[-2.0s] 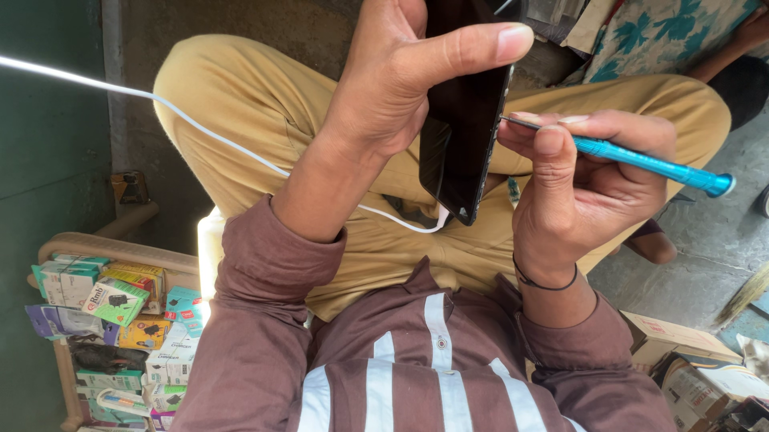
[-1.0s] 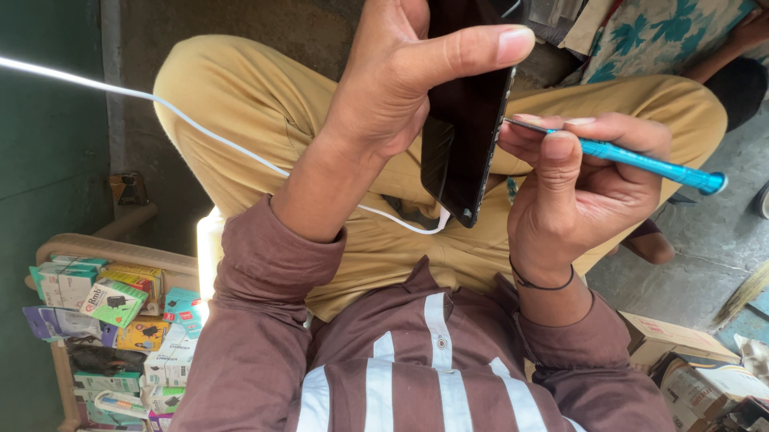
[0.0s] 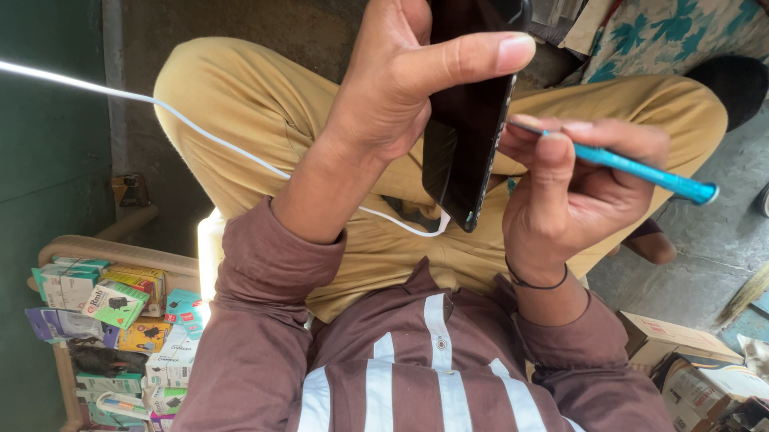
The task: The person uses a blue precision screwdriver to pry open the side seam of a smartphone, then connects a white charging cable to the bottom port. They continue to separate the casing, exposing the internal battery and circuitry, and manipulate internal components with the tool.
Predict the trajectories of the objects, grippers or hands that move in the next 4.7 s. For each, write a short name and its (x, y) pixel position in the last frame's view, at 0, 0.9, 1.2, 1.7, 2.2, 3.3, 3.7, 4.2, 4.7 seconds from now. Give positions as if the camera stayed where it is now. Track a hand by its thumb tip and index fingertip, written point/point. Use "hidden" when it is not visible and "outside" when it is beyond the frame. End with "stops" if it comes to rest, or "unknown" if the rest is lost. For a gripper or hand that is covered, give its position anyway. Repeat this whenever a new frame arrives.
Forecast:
black smartphone with exposed internals: (471, 106) (471, 106) (469, 106) (471, 116) (471, 121) (472, 128) (471, 122) (472, 113) (475, 91)
blue precision screwdriver: (616, 161) (617, 168) (615, 161) (611, 112) (578, 116) (574, 112) (570, 115) (570, 129) (581, 165)
left hand: (508, 50)/(490, 27) (506, 50)/(490, 26) (502, 52)/(494, 20) (483, 69)/(494, 21) (482, 77)/(486, 28) (493, 93)/(495, 41) (494, 87)/(489, 25) (503, 89)/(488, 37) (520, 103)/(479, 21)
right hand: (555, 137)/(581, 137) (553, 144)/(581, 143) (561, 140)/(584, 137) (554, 122)/(560, 122) (495, 150)/(520, 142) (495, 155)/(518, 150) (499, 160)/(519, 140) (499, 159)/(515, 147) (487, 155)/(524, 146)

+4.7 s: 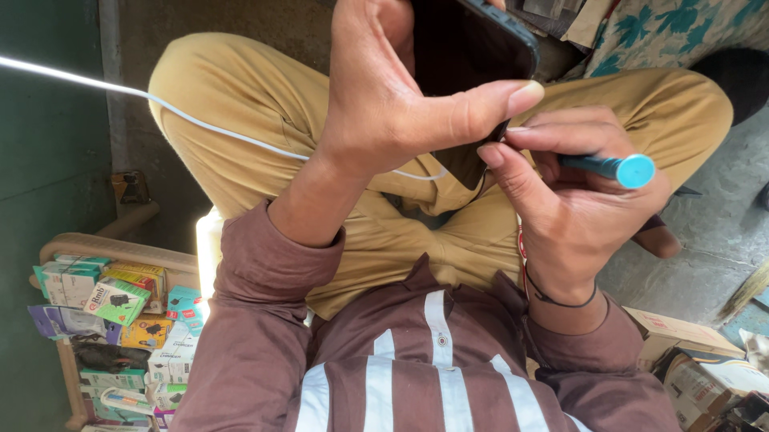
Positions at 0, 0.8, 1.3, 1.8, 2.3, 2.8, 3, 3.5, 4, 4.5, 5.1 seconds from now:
black smartphone with exposed internals: (473, 86) (476, 88) (477, 91) (475, 92) (471, 99) (470, 111) (467, 110) (467, 104) (469, 93) stops
blue precision screwdriver: (583, 162) (572, 118) (575, 118) (578, 113) (588, 131) (590, 141) (587, 139) (591, 157) (590, 148) stops
left hand: (519, 98)/(476, 14) (516, 124)/(482, 35) (516, 123)/(482, 32) (516, 114)/(485, 25) (506, 102)/(478, 29) (500, 86)/(482, 27) (494, 85)/(480, 25) (499, 94)/(479, 27) (512, 108)/(478, 14) stops
right hand: (486, 152)/(524, 143) (502, 168)/(523, 144) (502, 170)/(522, 146) (510, 169)/(529, 148) (507, 145)/(522, 141) (502, 148)/(522, 141) (495, 154)/(515, 146) (503, 157)/(521, 139) stops

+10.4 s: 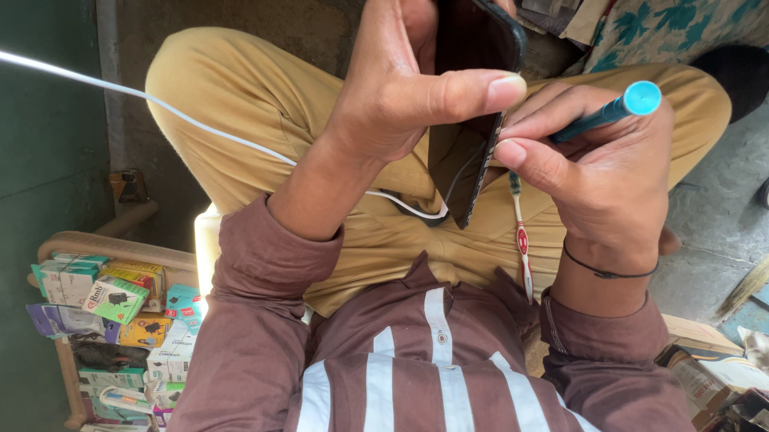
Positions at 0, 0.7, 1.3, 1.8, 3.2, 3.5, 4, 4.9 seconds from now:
blue precision screwdriver: (584, 124) (582, 120) (589, 127) (576, 131) (583, 123) (571, 113) (592, 138) (588, 128)
left hand: (503, 88)/(486, 26) (501, 92)/(491, 34) (504, 91)/(493, 31) (518, 104)/(488, 26) (514, 108)/(489, 37) (508, 101)/(491, 42) (505, 94)/(486, 32) (499, 87)/(482, 40)
right hand: (501, 148)/(522, 134) (502, 151)/(520, 144) (501, 154)/(525, 143) (493, 171)/(518, 149) (511, 166)/(532, 146) (497, 160)/(519, 147) (508, 143)/(523, 142) (506, 168)/(525, 139)

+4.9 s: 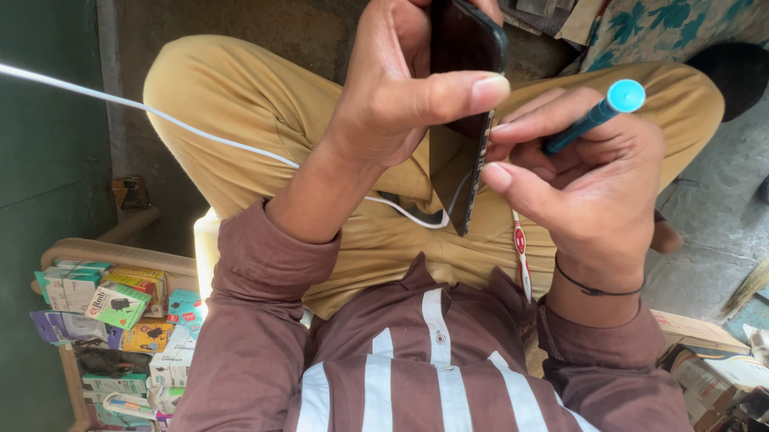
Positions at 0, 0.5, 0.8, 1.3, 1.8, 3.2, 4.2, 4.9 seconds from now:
black smartphone with exposed internals: (463, 108) (460, 117) (447, 129) (491, 78) (515, 80) (522, 94) (525, 97) (538, 110)
blue precision screwdriver: (577, 128) (553, 135) (491, 136) (539, 129) (558, 135) (571, 147) (546, 137) (663, 74)
left hand: (488, 90)/(471, 44) (459, 67)/(465, 24) (435, 100)/(451, 38) outside (493, 47)/outside (516, 71)/(529, 26) (527, 69)/(529, 26) (534, 96)/(534, 49)
right hand: (499, 168)/(516, 140) (516, 153)/(503, 134) (475, 175)/(456, 141) (470, 160)/(499, 121) (496, 161)/(525, 130) (523, 108)/(558, 85) (533, 100)/(566, 58) (569, 76)/(606, 64)

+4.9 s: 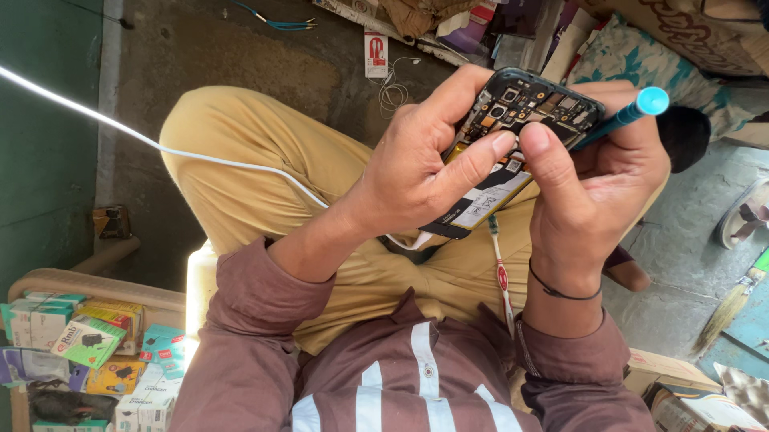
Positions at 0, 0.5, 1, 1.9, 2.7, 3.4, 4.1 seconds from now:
black smartphone with exposed internals: (509, 152) (507, 152) (502, 147) stops
blue precision screwdriver: (603, 128) (602, 126) (603, 113) (596, 116) (602, 121) stops
left hand: (506, 142)/(505, 106) (499, 139)/(505, 103) (503, 138)/(510, 96) (492, 133)/(501, 90) (495, 130)/(503, 89) (497, 131)/(502, 87) (497, 136)/(504, 93)
right hand: (532, 127)/(561, 119) (535, 128)/(562, 123) (545, 126)/(567, 117) (520, 148)/(560, 108) (533, 150)/(561, 118) (549, 146)/(563, 117) (552, 142)/(564, 115)

